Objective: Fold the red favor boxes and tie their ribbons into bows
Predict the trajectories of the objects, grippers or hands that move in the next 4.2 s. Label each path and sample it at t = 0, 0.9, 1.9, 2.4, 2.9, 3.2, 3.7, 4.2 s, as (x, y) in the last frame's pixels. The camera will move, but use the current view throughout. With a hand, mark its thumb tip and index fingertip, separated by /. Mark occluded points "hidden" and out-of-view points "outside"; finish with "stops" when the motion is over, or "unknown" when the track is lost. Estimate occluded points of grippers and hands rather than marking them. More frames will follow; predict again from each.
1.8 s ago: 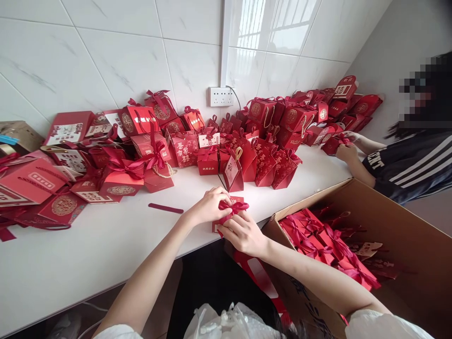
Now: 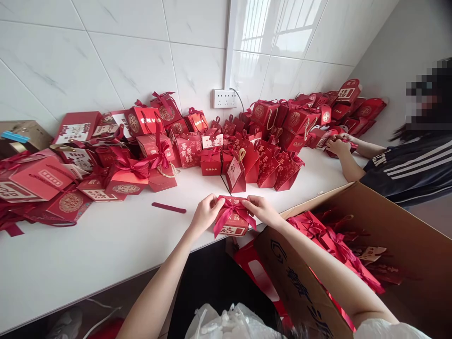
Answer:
red favor box with cream label and ribbon bow: (232, 218) (265, 203) (396, 335) hidden hidden hidden hidden hidden
square red favor box with satin bow: hidden hidden hidden (182, 194) (191, 197) (202, 202) (236, 237) (228, 218)
left hand: (224, 199)/(216, 209) (217, 211)/(218, 214) (225, 217)/(225, 219) (225, 218)/(226, 221) (194, 200)/(175, 177) (203, 217)/(183, 177) (216, 223)/(226, 188) (209, 207)/(212, 205)
right hand: (241, 200)/(250, 209) (282, 198)/(263, 199) outside/(409, 319) unknown

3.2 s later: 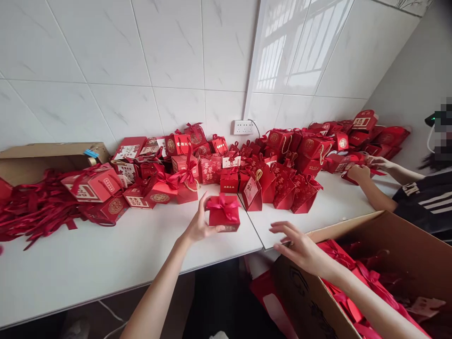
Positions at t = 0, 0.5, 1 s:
square red favor box with satin bow: (224, 213) (256, 244) (246, 231)
left hand: (225, 227)/(209, 189) (239, 227)/(247, 201) (229, 218)/(231, 217)
right hand: (276, 239)/(269, 232) (279, 240)/(255, 228) (274, 221)/(269, 218)

